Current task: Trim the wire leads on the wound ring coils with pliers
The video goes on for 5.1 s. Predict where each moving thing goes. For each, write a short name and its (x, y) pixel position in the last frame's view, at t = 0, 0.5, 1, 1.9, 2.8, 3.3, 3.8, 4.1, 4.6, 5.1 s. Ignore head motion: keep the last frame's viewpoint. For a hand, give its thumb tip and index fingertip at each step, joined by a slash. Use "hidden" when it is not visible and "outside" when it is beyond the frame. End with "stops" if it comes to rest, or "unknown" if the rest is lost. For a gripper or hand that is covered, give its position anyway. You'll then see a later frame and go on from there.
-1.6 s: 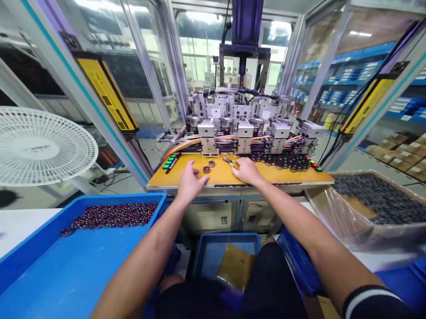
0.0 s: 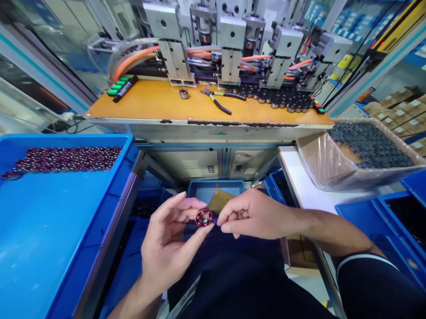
red wound ring coil: (204, 218) (208, 217) (202, 217) (206, 221) (209, 233) (209, 237) (206, 240) (204, 239) (203, 246) (205, 233)
left hand: (207, 225)/(187, 190) (203, 229)/(188, 197) (200, 227)/(177, 191) (205, 230)/(206, 210) (210, 243)/(214, 219) (209, 247)/(211, 229) (210, 255)/(210, 226) (208, 257)/(210, 231) (195, 266)/(208, 236) (209, 249)/(207, 219)
right hand: (221, 233)/(219, 234) (214, 223)/(219, 211) (211, 230)/(220, 217) (215, 220)/(223, 217) (203, 223)/(210, 219) (216, 229)/(215, 231) (217, 234)/(217, 236) (228, 247)/(229, 243) (214, 253)/(213, 239) (214, 233)/(214, 231)

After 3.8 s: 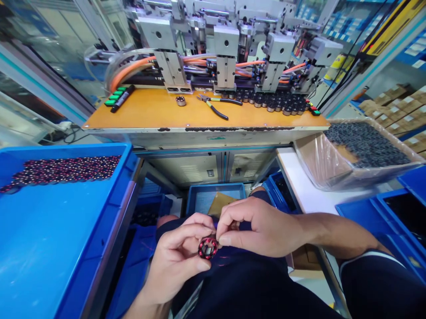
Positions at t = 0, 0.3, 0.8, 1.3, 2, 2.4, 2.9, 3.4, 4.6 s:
red wound ring coil: (208, 248) (205, 248) (203, 255) (203, 242) (189, 248) (188, 273) (188, 242) (193, 253) (178, 245)
left hand: (212, 264)/(211, 235) (209, 267)/(211, 240) (197, 277)/(209, 245) (211, 259)/(208, 228) (185, 288)/(178, 271) (165, 275)/(204, 257) (182, 288)/(176, 265) (190, 264)/(202, 249) (156, 283)/(156, 250)
right hand: (217, 243)/(218, 245) (230, 255)/(230, 252) (215, 263)/(213, 248) (215, 242)/(214, 240) (211, 239)/(204, 245) (205, 273)/(203, 272) (207, 240)/(206, 241) (202, 259)/(204, 254) (199, 236)/(197, 238)

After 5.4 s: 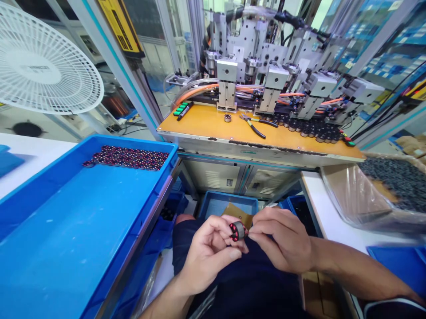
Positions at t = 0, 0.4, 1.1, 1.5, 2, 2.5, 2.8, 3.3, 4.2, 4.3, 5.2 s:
red wound ring coil: (238, 231) (235, 229) (234, 229) (246, 222) (240, 229) (234, 225) (230, 222) (238, 227) (218, 216) (217, 215) (224, 213)
green and black cutting pliers: (254, 124) (254, 124) (254, 124) (254, 124) (254, 124) (254, 124) (254, 124) (254, 124) (253, 127) (253, 129) (253, 240)
left hand: (240, 251)/(231, 240) (238, 243)/(233, 229) (230, 237)/(232, 226) (224, 219)/(221, 209) (244, 236)/(242, 221) (236, 234)/(238, 220) (230, 230)/(233, 220) (234, 240)/(241, 228) (215, 226)/(219, 220) (215, 226)/(219, 220) (222, 227)/(227, 219)
right hand: (255, 232)/(252, 234) (250, 231)/(252, 235) (238, 241)/(228, 236) (248, 224)/(250, 214) (250, 238)/(246, 228) (241, 230)/(240, 229) (259, 215)/(259, 220) (249, 227)/(248, 227) (246, 135)/(257, 130) (248, 137)/(257, 131) (261, 269)/(245, 226)

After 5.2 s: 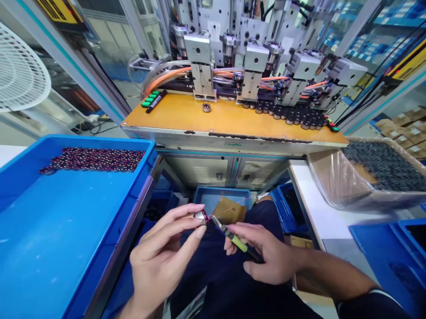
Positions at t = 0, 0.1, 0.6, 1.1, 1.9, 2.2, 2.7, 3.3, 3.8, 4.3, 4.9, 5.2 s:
red wound ring coil: (201, 216) (201, 217) (201, 217) (202, 225) (204, 228) (203, 228) (191, 238) (56, 257) (33, 181) (28, 173) (48, 170) (48, 170)
green and black cutting pliers: (236, 240) (234, 240) (235, 240) (245, 240) (237, 246) (236, 245) (241, 215) (231, 113) (227, 113) (229, 111) (233, 112) (239, 112)
left hand: (199, 231)/(202, 224) (199, 231)/(201, 224) (200, 231)/(203, 224) (200, 234)/(191, 233) (200, 243)/(182, 238) (198, 242)/(182, 238) (187, 245)/(183, 230) (74, 251)/(78, 240) (53, 176)/(44, 177) (47, 172)/(17, 167) (213, 114)/(200, 94) (219, 110)/(201, 90)
right hand: (246, 269)/(225, 227) (245, 268)/(222, 227) (246, 265)/(221, 232) (253, 273)/(234, 228) (250, 283)/(221, 237) (253, 280)/(220, 243) (255, 223)/(232, 199) (230, 117)/(233, 112) (228, 117)/(232, 112) (227, 116)/(231, 112) (234, 116)/(237, 115) (236, 116)/(240, 115)

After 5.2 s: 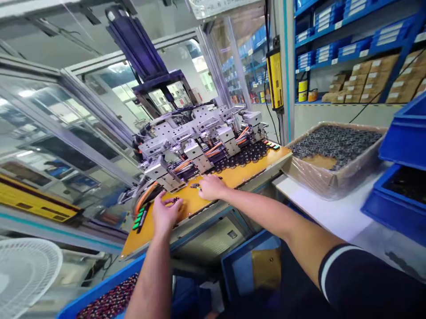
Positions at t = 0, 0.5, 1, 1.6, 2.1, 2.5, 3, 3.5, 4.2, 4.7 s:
copper wound ring coil: (172, 202) (192, 298) (201, 318) outside outside outside outside outside outside outside
left hand: (184, 199)/(167, 193) (200, 299)/(160, 284) outside/(160, 314) outside/(164, 317) outside/(199, 318) outside/(210, 313) outside/(220, 318) outside outside outside
right hand: (199, 192)/(203, 187) (183, 243)/(178, 227) outside (210, 317)/(224, 305) outside/(229, 314) outside/(231, 308) (226, 306)/(231, 298) (216, 318)/(223, 315) outside outside

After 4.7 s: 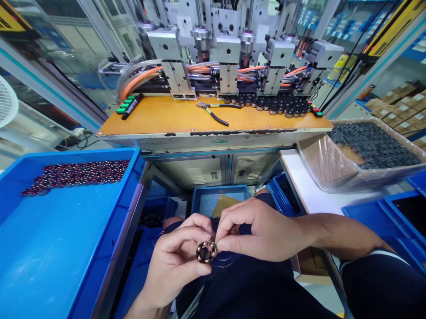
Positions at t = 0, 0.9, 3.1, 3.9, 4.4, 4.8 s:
copper wound ring coil: (206, 252) (205, 252) (190, 245) (175, 264) (187, 246) (197, 254)
left hand: (213, 270)/(212, 244) (207, 274)/(214, 243) (186, 289)/(187, 244) (159, 314)/(154, 269) (183, 258)/(202, 234) (186, 222)/(213, 245)

